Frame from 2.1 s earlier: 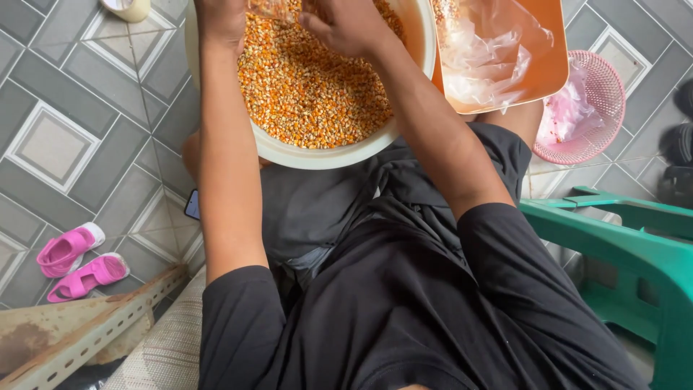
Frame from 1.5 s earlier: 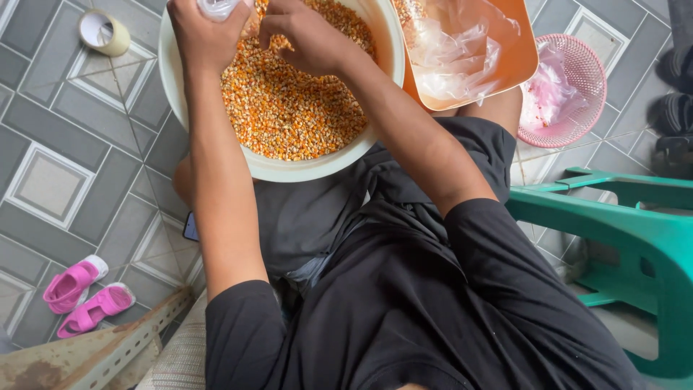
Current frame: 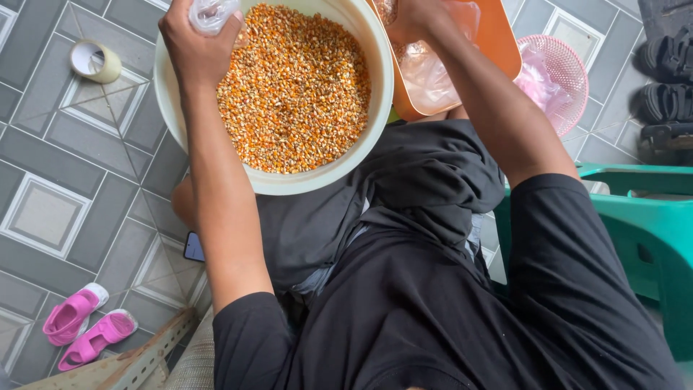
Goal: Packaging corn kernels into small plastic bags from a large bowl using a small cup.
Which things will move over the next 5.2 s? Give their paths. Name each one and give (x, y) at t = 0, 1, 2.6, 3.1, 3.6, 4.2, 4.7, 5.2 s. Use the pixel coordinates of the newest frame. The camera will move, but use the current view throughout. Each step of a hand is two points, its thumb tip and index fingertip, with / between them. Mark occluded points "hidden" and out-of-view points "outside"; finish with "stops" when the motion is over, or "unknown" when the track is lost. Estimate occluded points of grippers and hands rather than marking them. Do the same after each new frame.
small clear plastic bag: (213, 15) (216, 10) (219, 11) (220, 12) (241, 29) (240, 25) (244, 31) (247, 37)
clear bag full of corn kernels: (387, 15) outside (390, 2) (384, 9) stops
left hand: (237, 14)/(210, 14) (238, 16)/(218, 1) (241, 14)/(216, 11) (245, 18)/(219, 12) (260, 36)/(258, 13) (274, 35)/(242, 16) unknown
right hand: (383, 36)/(396, 2) (380, 16)/(399, 5) (380, 31)/outside (423, 18)/outside (248, 49)/(250, 36) (255, 41)/(260, 28) (299, 123)/(299, 94) (282, 28)/(303, 38)

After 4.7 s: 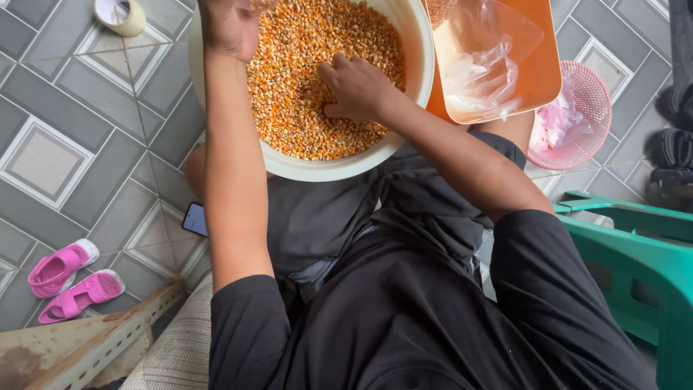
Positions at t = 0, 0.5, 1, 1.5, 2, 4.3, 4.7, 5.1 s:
small clear plastic bag: (288, 9) (289, 15) (321, 28) (291, 14) (304, 11) (313, 25) (280, 2) (320, 32)
right hand: (326, 112)/(330, 82) (328, 12)/(347, 26) (325, 13)/(341, 15) (311, 100)/(323, 41) (329, 8)/(344, 10) (335, 22)/(356, 18) (314, 55)/(338, 52) (321, 19)/(336, 10)

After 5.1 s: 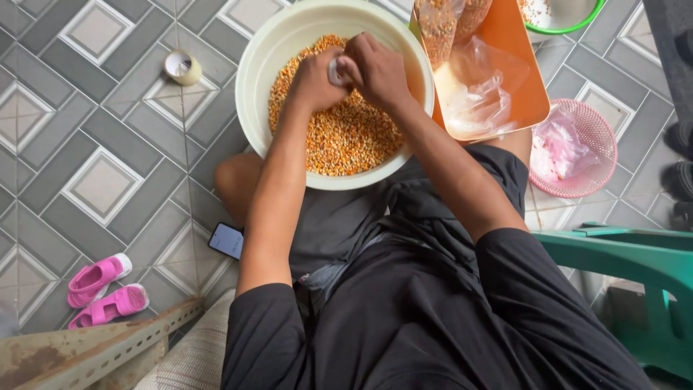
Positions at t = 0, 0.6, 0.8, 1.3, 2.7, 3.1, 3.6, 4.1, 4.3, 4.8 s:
small clear plastic bag: (339, 71) (333, 64) (332, 61) (305, 44) (301, 49) (311, 44) (334, 68) (332, 61) (329, 56) (329, 55)
left hand: (351, 79)/(346, 68) (346, 74)/(340, 59) (347, 69)/(337, 59) (330, 47)/(311, 39) (304, 44)/(297, 22) (334, 50)/(318, 34) (352, 81)/(343, 65) (344, 77)/(339, 58) (350, 69)/(335, 55) (350, 73)/(337, 53)
right hand: (339, 59)/(352, 54) (335, 86)/(337, 75) (343, 79)/(337, 62) (331, 112)/(335, 81) (333, 109)/(344, 87) (344, 49)/(357, 49) (338, 60)/(343, 52) (335, 88)/(327, 62) (343, 66)/(338, 56) (340, 76)/(329, 57)

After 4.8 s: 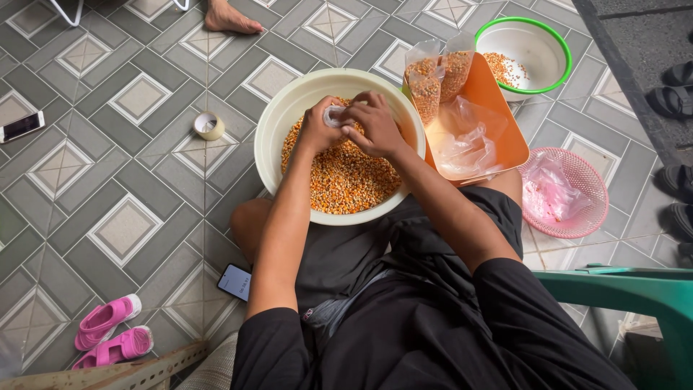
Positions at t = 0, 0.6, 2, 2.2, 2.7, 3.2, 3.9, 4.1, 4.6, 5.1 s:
small clear plastic bag: (335, 115) (327, 109) (335, 115) (335, 117) (335, 114) (305, 102) (339, 123) stops
left hand: (353, 129)/(342, 114) (341, 116)/(331, 98) (346, 127)/(342, 115) (348, 128)/(342, 116) (354, 121)/(340, 112) (314, 94)/(304, 84) (352, 131)/(346, 121) stops
right hand: (343, 130)/(335, 117) (341, 138)/(349, 115) (336, 144)/(340, 123) (335, 149)/(332, 123) (348, 126)/(342, 106) (337, 173)/(341, 141) (340, 119)/(347, 111) (341, 116)/(349, 110) (358, 129)/(352, 123) (349, 128)/(342, 114)

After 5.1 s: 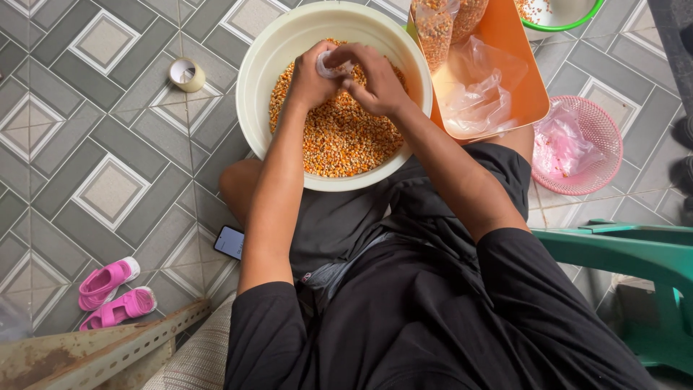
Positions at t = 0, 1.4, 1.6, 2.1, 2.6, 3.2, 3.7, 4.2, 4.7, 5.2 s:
small clear plastic bag: (332, 65) (332, 65) (332, 61) (282, 46) (313, 61) (326, 71) (330, 71) (318, 56) (329, 60) (325, 55)
left hand: (350, 77)/(341, 61) (346, 82)/(337, 68) (346, 69)/(337, 56) (283, 30)/(268, 19) (329, 68)/(318, 57) (340, 87)/(330, 74) (342, 85)/(338, 69) (338, 63)/(329, 52) (346, 68)/(337, 58) (346, 63)/(336, 49)
right hand: (344, 77)/(336, 59) (333, 85)/(328, 73) (354, 62)/(349, 53) (331, 123)/(336, 92) (340, 54)/(347, 47) (331, 65)/(337, 55) (336, 70)/(336, 56) (342, 74)/(337, 52) (351, 75)/(338, 56) (346, 47)/(352, 55)

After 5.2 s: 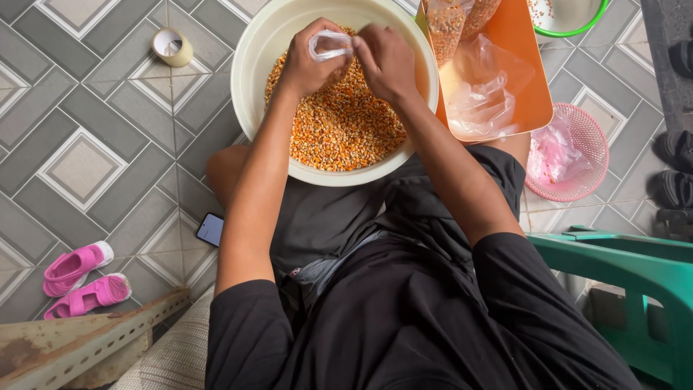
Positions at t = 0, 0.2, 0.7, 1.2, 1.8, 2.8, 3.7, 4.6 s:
small clear plastic bag: (330, 46) (331, 48) (346, 47) (345, 45) (300, 22) (334, 50) (345, 61) (292, 20)
left hand: (352, 56)/(342, 40) (352, 62)/(344, 38) (347, 74)/(345, 51) (344, 71)/(342, 51) (331, 44)/(316, 16) (326, 73)/(331, 48) (328, 81)/(337, 64) (325, 44)/(315, 19)
right hand: (354, 40)/(358, 48) (352, 46)/(356, 55) (366, 36)/(370, 45) (339, 62)/(345, 39) (335, 114)/(338, 62) (368, 34)/(372, 31) (366, 37)/(364, 36) (331, 123)/(338, 80)

